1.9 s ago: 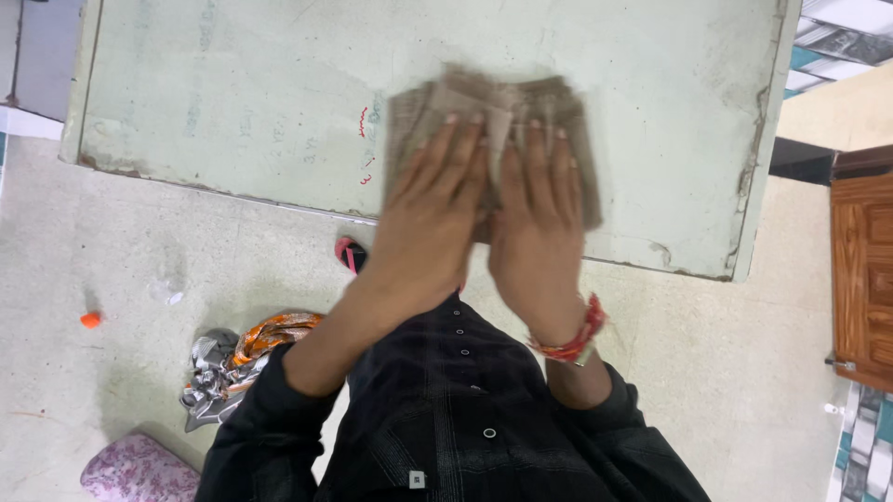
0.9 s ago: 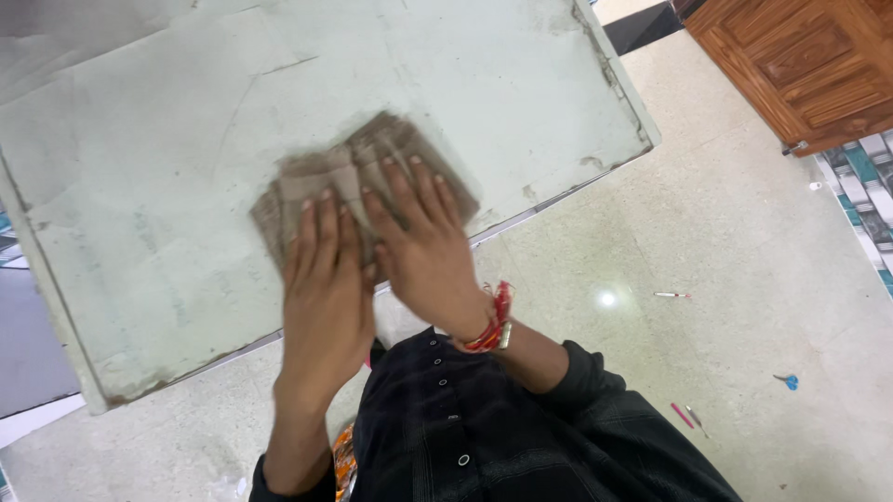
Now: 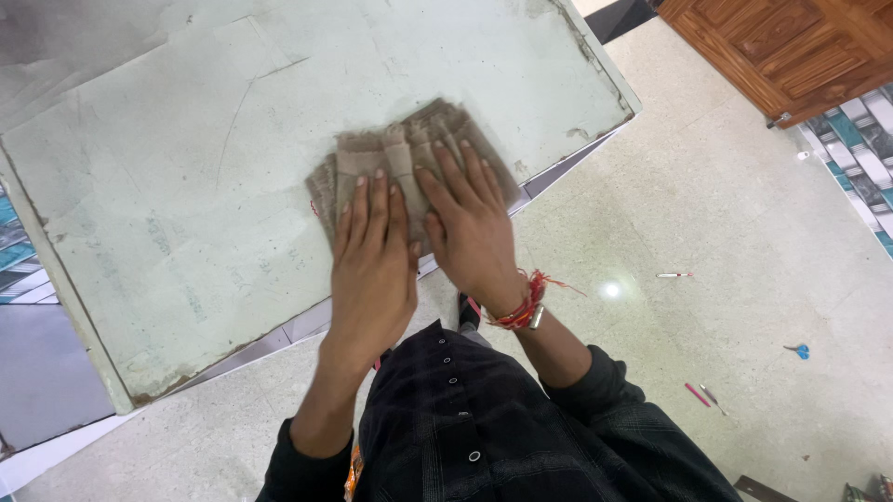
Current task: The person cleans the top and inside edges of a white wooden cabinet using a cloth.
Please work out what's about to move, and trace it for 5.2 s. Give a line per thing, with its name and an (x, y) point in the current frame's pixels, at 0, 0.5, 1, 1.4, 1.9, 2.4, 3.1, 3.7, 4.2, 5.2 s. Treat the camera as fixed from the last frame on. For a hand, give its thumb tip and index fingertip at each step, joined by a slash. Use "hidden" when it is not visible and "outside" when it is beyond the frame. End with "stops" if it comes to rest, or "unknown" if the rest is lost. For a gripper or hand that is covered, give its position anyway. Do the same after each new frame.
folded beige fringed cloth: (410, 176) (196, 286) (125, 321) (113, 324) (22, 155) (112, 201) (13, 49) (56, 78) (88, 155) (91, 207)
left hand: (413, 238)/(392, 189) (200, 357)/(182, 306) (111, 385)/(113, 320) (92, 384)/(99, 327) outside/(18, 148) (95, 188)/(140, 162) outside/(36, 26) (12, 91)/(57, 55) (50, 193)/(102, 148) (37, 246)/(93, 201)
right hand: (432, 211)/(425, 167) (234, 336)/(203, 284) (137, 373)/(125, 320) (125, 383)/(118, 337) (17, 226)/(22, 163) (89, 248)/(117, 222) outside (32, 113)/(52, 83) (57, 208)/(53, 204) (46, 262)/(68, 234)

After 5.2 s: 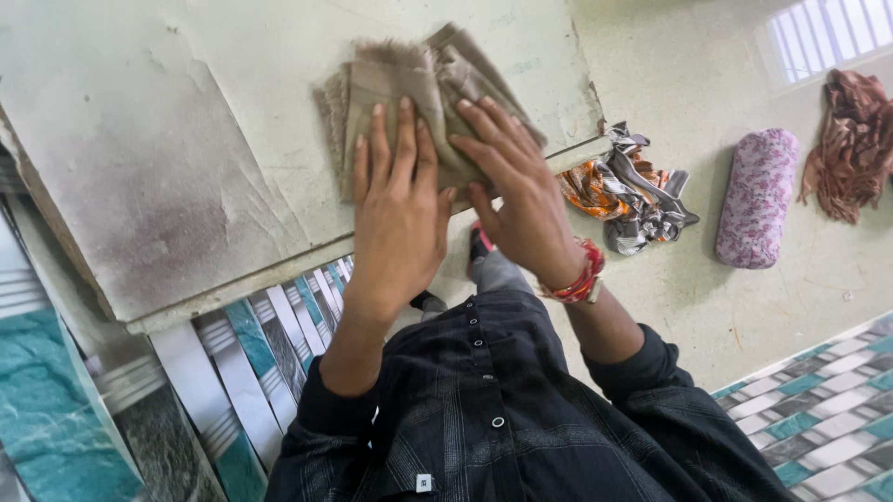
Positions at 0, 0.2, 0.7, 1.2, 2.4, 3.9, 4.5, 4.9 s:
folded beige fringed cloth: (426, 119) (472, 77) (503, 59) outside outside outside outside outside
left hand: (453, 187)/(417, 121) (504, 145)/(464, 79) (557, 120)/(511, 78) outside outside outside outside outside
right hand: (470, 183)/(456, 132) (521, 130)/(509, 93) (567, 73)/(585, 56) outside outside outside outside outside

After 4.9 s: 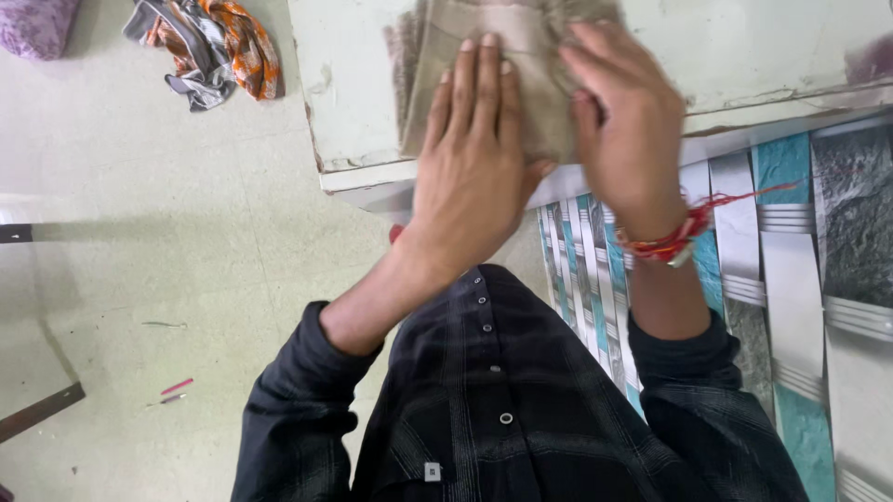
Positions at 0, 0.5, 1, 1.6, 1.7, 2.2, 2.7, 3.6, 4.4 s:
folded beige fringed cloth: (513, 70) (425, 60) (816, 15) (398, 59) (385, 56) outside outside outside (506, 179)
left hand: (554, 153)/(502, 60) (433, 120)/(396, 49) (796, 75)/outside (409, 120)/(365, 53) (396, 113)/(352, 45) (501, 57)/outside (621, 48)/outside (759, 45)/outside (512, 218)/(486, 182)
right hand: (586, 87)/(569, 47) (439, 88)/(418, 10) (836, 50)/outside (429, 88)/(399, 19) (416, 88)/(378, 20) (521, 49)/outside (661, 36)/outside (820, 26)/outside (531, 198)/(543, 183)

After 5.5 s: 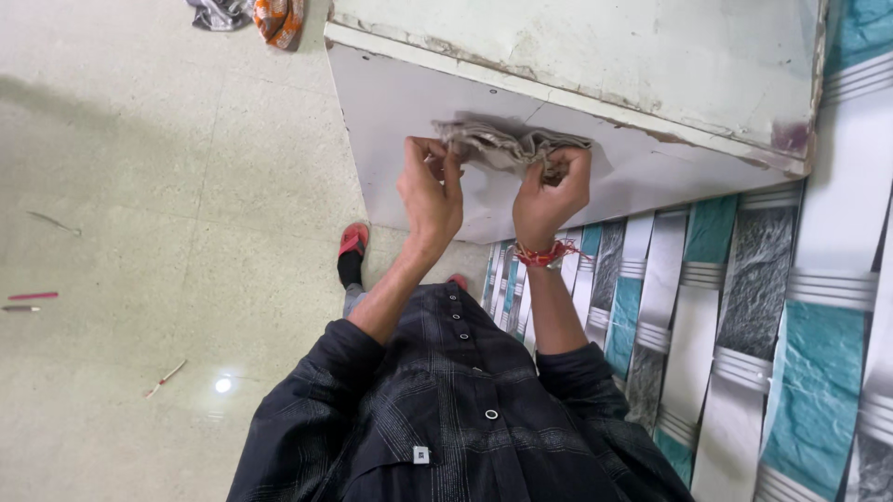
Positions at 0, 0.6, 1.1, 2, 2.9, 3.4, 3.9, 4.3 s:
folded beige fringed cloth: (509, 148) (451, 125) (429, 153) (436, 153) (395, 116) (417, 148) (370, 77) (423, 144)
left hand: (455, 152)/(443, 153) (423, 114)/(426, 130) (397, 143)/(400, 154) (419, 148)/(424, 146) (380, 124)/(388, 141) (406, 151)/(406, 171) (360, 97)/(366, 114) (411, 148)/(415, 162)
right hand: (538, 158)/(551, 161) (460, 134)/(457, 127) (436, 173)/(447, 157) (468, 164)/(469, 160) (426, 147)/(411, 118) (430, 171)/(427, 148) (404, 121)/(390, 83) (443, 164)/(439, 142)

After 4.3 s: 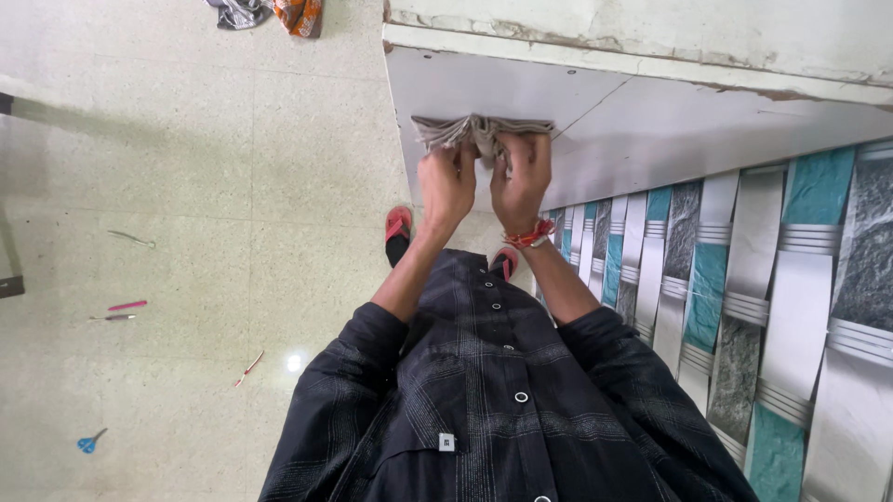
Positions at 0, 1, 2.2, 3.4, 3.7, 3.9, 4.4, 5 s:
folded beige fringed cloth: (480, 135) (602, 91) (466, 124) (451, 118) (500, 133) (616, 84) (600, 135) (634, 156)
left hand: (467, 141)/(471, 154) (577, 103)/(576, 118) (438, 126)/(451, 125) (419, 128)/(434, 122) (477, 139)/(481, 147) (560, 107)/(573, 117) (569, 149)/(579, 148) (601, 160)/(609, 156)
right hand: (504, 155)/(501, 134) (626, 121)/(643, 104) (468, 131)/(487, 138) (458, 145)/(467, 121) (500, 157)/(518, 135) (593, 123)/(626, 100) (615, 155)/(631, 148) (653, 161)/(671, 158)

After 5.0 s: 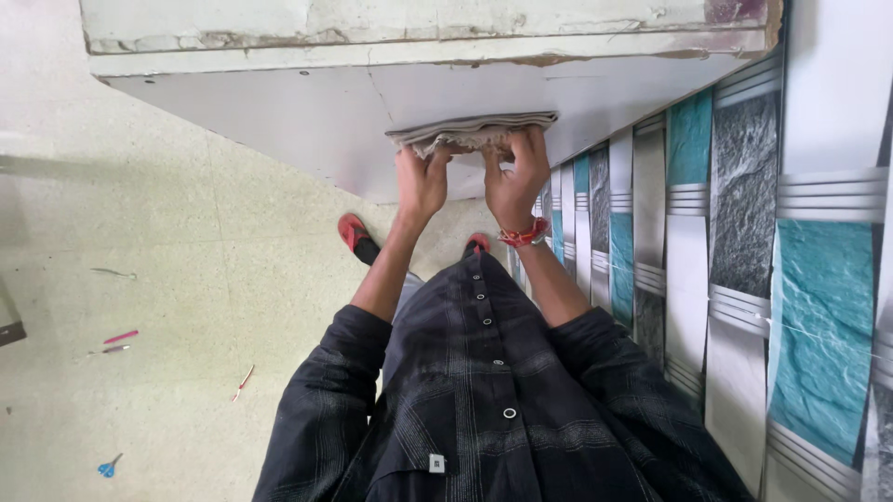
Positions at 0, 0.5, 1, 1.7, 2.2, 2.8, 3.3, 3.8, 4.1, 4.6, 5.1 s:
folded beige fringed cloth: (470, 134) (476, 101) (587, 71) (582, 114) (579, 114) (612, 93) (636, 68) (638, 54) (562, 132) (641, 72) (664, 76)
left hand: (442, 142)/(454, 136) (443, 117)/(465, 120) (543, 102)/(562, 99) (528, 129)/(514, 149) (531, 127)/(519, 148) (568, 121)/(580, 119) (591, 97)/(614, 99) (593, 87)/(603, 98) (551, 141)/(541, 144) (600, 102)/(601, 107) (630, 100)/(617, 121)
right hand: (485, 138)/(498, 132) (493, 123)/(508, 105) (612, 93)/(632, 92) (655, 113)/(634, 141) (617, 124)/(646, 117) (651, 107)/(677, 97) (663, 86)/(682, 96) (667, 75)/(697, 73) (577, 135)/(595, 130) (656, 101)/(681, 107) (696, 83)/(708, 93)

